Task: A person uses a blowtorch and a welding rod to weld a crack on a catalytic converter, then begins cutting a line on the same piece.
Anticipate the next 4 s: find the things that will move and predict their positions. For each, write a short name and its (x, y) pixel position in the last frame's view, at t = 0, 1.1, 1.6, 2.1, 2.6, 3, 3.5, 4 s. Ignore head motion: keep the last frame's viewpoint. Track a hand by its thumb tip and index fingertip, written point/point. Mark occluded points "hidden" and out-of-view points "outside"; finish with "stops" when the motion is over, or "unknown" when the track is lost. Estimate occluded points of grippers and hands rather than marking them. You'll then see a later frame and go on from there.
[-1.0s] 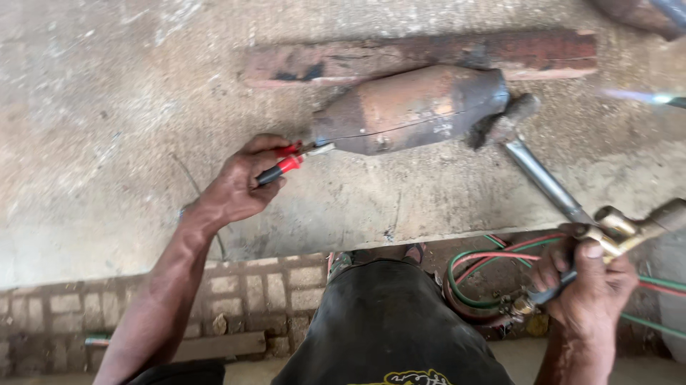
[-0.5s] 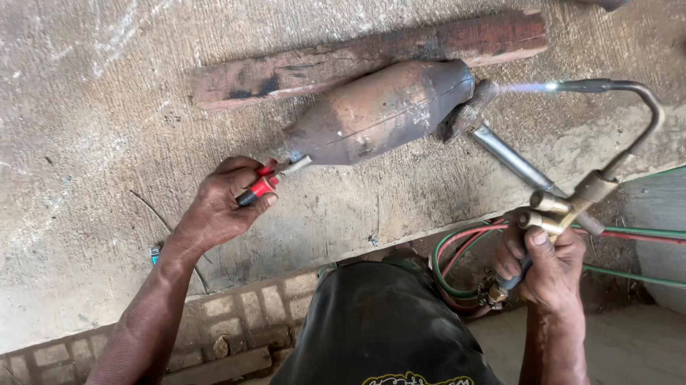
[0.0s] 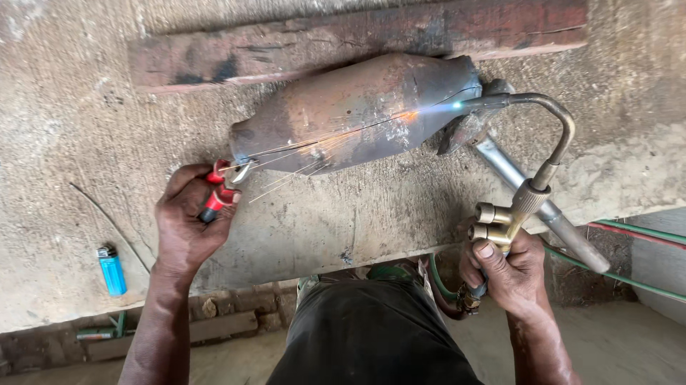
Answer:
brass gas welding torch: (531, 199) (512, 208) stops
right hand: (483, 245)/(470, 243) (465, 251)/(462, 229) stops

